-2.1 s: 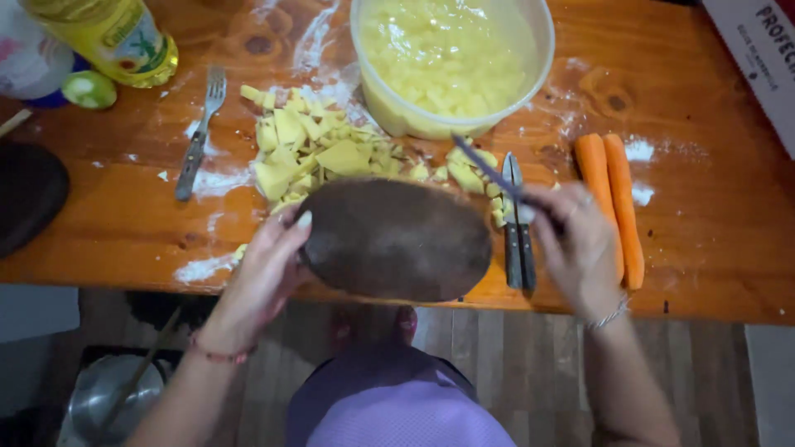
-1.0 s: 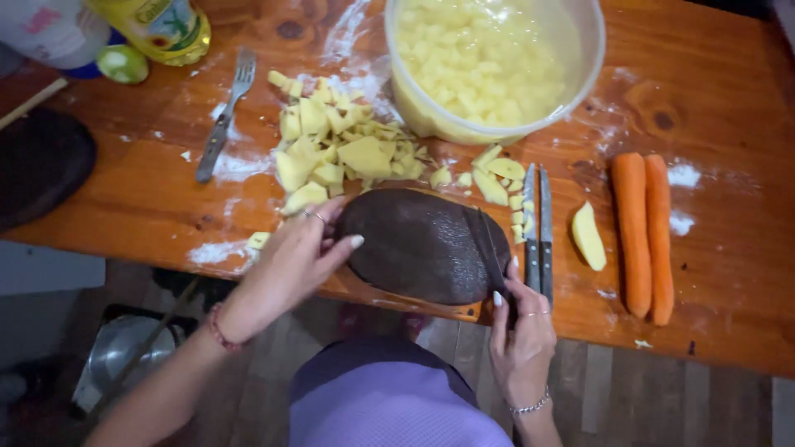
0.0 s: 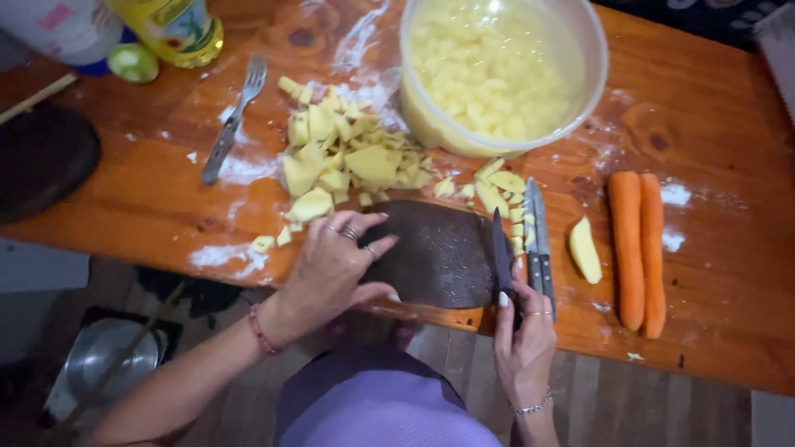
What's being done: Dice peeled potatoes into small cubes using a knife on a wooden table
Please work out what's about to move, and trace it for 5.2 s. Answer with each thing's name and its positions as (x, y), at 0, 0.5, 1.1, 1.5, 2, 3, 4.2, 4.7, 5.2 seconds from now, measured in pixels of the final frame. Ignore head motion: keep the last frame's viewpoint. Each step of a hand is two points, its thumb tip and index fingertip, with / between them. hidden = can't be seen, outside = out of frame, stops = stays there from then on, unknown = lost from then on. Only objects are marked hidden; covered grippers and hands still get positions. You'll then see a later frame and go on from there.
dark oval cutting board: (425, 253) (444, 247) stops
black-handled knife: (503, 266) (537, 271) (529, 275) (523, 275) (523, 272) (521, 270) (511, 268) (516, 271) (524, 276)
small round potato piece: hidden hidden hidden hidden (549, 45) hidden hidden (528, 57) (528, 57)
left hand: (393, 296)/(393, 239) (528, 118)/(536, 106) (531, 124)/(531, 95) (516, 132)/(506, 112) (560, 54)/(508, 29) (511, 141)/(489, 147) (465, 102)/(469, 102) (468, 79)/(460, 87) (470, 75)/(466, 68)
right hand: (509, 303)/(513, 283) (533, 296)/(542, 281) (533, 300)/(536, 286) (533, 301)/(535, 287) (533, 295)/(535, 280) (530, 296)/(534, 283) (524, 295)/(527, 282) (528, 299)/(530, 286) (530, 300)/(534, 286)

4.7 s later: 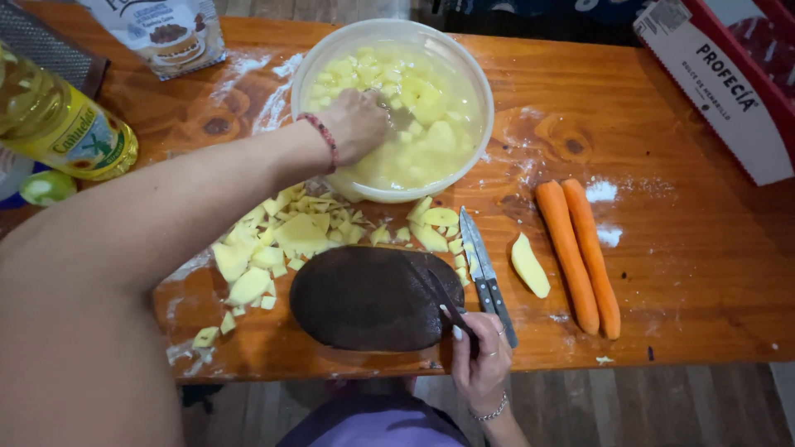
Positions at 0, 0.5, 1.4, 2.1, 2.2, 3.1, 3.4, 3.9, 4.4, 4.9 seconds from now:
black-handled knife: (446, 305) (454, 310) (451, 306) (462, 312) (463, 311) (428, 313) (418, 317) (423, 310) (423, 321) (418, 314)
large peeled potato: hidden hidden (387, 115) (353, 128) (354, 181) (344, 299) (346, 306) (365, 302) (367, 299) (363, 294)
left hand: (373, 127)/(369, 135) (374, 123)/(372, 117) (348, 142)/(362, 88) (361, 156)/(328, 120) (353, 221)/(324, 169) (345, 312)/(312, 297) (335, 353)/(305, 316) (402, 355)/(371, 304) (401, 341)/(376, 311) (399, 338)/(374, 307)
right hand: (462, 332)/(462, 317) (464, 333)/(465, 318) (461, 326)/(462, 312) (468, 333)/(475, 316) (468, 331)/(476, 315) (436, 336)/(434, 314) (433, 348)/(431, 324) (438, 343)/(449, 339) (441, 355)/(459, 366) (439, 358)/(457, 362)

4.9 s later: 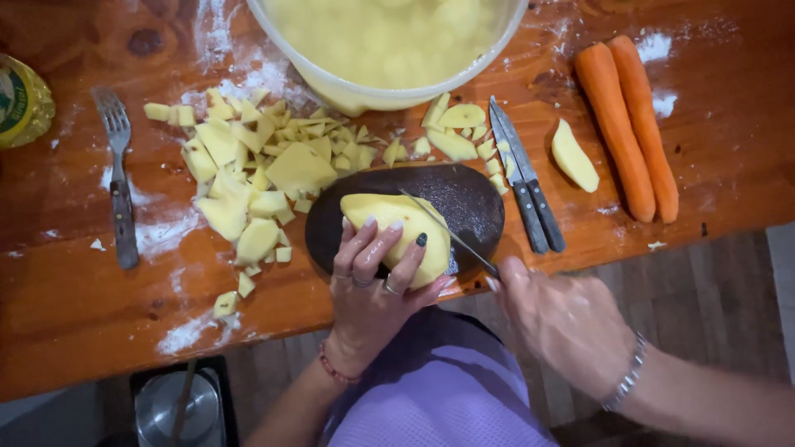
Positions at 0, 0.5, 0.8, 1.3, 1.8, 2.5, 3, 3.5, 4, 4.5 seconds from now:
black-handled knife: (463, 245) (461, 250) (447, 237) (465, 240) (462, 262) (436, 236) (438, 235) (449, 250) (451, 255) (466, 240)
large peeled potato: (400, 236) (399, 237) (401, 236) (405, 241) (400, 239) (394, 237) (397, 237) (399, 240) (403, 239) (410, 251)
left hand: (451, 277)/(419, 250) (449, 275)/(417, 249) (447, 273)/(418, 249) (446, 284)/(417, 249) (443, 283)/(406, 256) (440, 275)/(406, 255) (440, 272)/(414, 249) (441, 276)/(412, 250) (443, 275)/(411, 251) (410, 283)/(433, 224)
right hand: (496, 288)/(517, 289) (493, 288)/(509, 282) (470, 271)/(489, 266) (491, 285)/(505, 278) (487, 301)/(509, 306) (477, 279)/(487, 278) (478, 275)/(480, 265) (490, 284)/(485, 275) (483, 286)/(479, 271) (493, 281)/(503, 270)

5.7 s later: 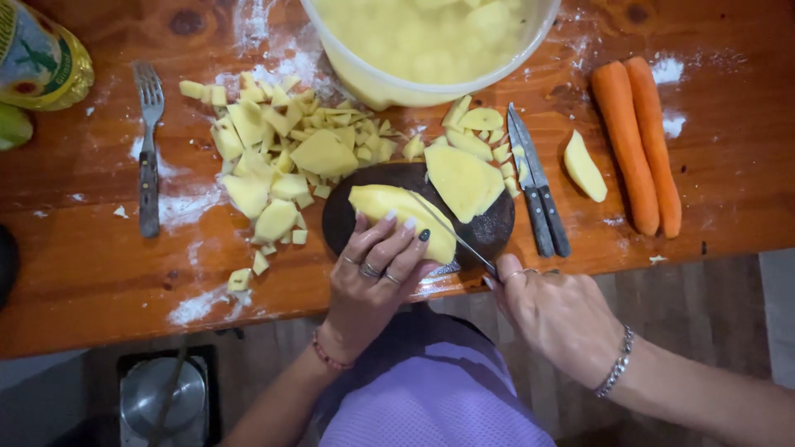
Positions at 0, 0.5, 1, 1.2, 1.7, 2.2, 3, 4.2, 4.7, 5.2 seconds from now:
black-handled knife: (467, 247) (444, 226) (454, 240) (460, 244) (454, 244) (441, 231) (453, 228) (476, 251) stops
large peeled potato: (405, 222) (399, 221) (400, 221) (401, 220) (400, 225) (396, 222) (416, 222) (430, 230) stops
left hand: (436, 262)/(425, 242) (433, 257)/(423, 236) (434, 260)/(424, 239) (435, 259)/(425, 238) (430, 261)/(417, 251) (428, 257)/(417, 249) (450, 269)/(434, 244) (475, 274)/(453, 199) (472, 289)/(454, 209) (474, 284)/(458, 209)
right hand: (496, 288)/(509, 281) (478, 252)/(484, 251) (481, 259)/(481, 256) (499, 285)/(511, 283) (482, 288)/(503, 279) (491, 262)/(485, 261) (493, 259)/(486, 240) (543, 311)/(537, 299) (535, 305)/(509, 268) (481, 299)/(482, 272)

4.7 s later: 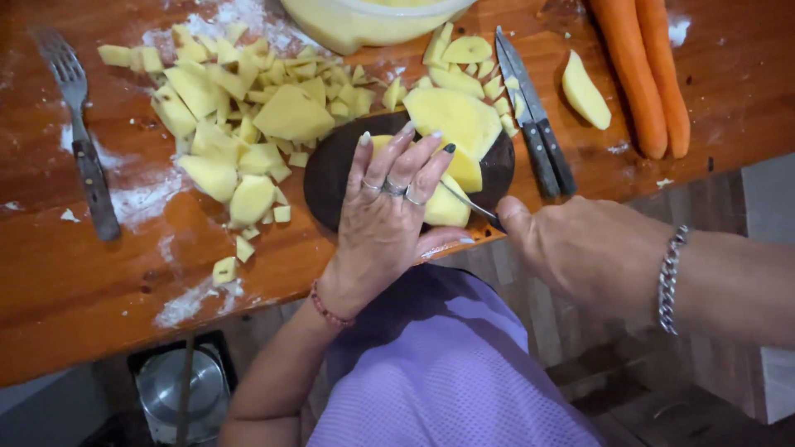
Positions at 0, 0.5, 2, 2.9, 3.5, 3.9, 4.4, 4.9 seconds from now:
black-handled knife: (473, 205) (467, 200) (467, 202) (447, 226) (471, 225) (437, 213) (422, 212) (410, 194)
large peeled potato: (426, 185) (429, 182) (414, 187) (382, 204) (393, 214) (389, 206) (381, 201) (383, 200)
left hand: (477, 240)/(448, 154) (478, 234)/(452, 153) (461, 235)/(425, 187) (373, 232)/(359, 160) (383, 187)/(359, 151) (429, 266)/(393, 214) (427, 261)/(388, 212) (429, 255)/(387, 214)
right hand: (546, 246)/(513, 211) (485, 248)/(482, 220) (522, 238)/(494, 201) (482, 254)/(459, 221) (528, 272)/(507, 241) (474, 248)/(451, 221) (462, 249)/(430, 218) (457, 239)/(415, 196)

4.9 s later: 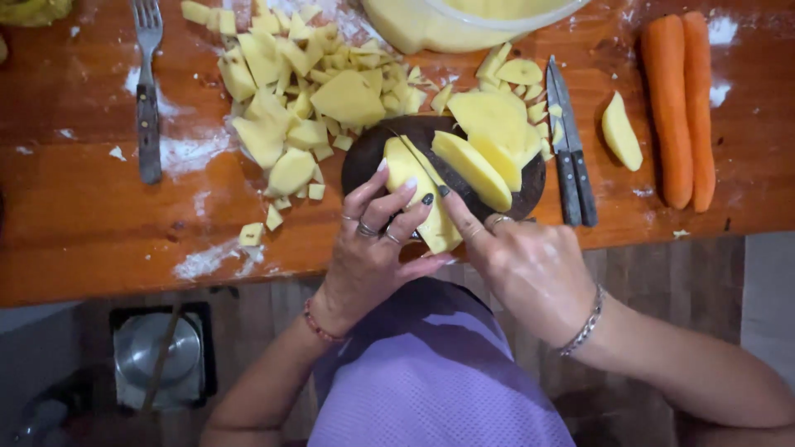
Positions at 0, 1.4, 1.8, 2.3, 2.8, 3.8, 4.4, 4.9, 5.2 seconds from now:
black-handled knife: (447, 195) (479, 227) (477, 228) (462, 214) (462, 210) (447, 190) (444, 200) (461, 214) (470, 224)
large peeled potato: (421, 195) (436, 195) (436, 195) (428, 197) (421, 190) (409, 182) (420, 193) (428, 196) (427, 194)
left hand: (453, 256)/(425, 208) (469, 253)/(432, 203) (464, 249)/(431, 206) (460, 259)/(426, 210) (452, 253)/(420, 206) (446, 246)/(411, 198) (449, 252)/(421, 167) (453, 251)/(429, 168) (456, 252)/(426, 163)
right hand: (483, 246)/(453, 198) (514, 279)/(496, 244) (511, 275)/(498, 249) (494, 269)/(471, 233) (494, 265)/(504, 252) (498, 232)/(495, 224) (467, 238)/(484, 233) (484, 260)/(511, 273) (536, 307)/(512, 268)

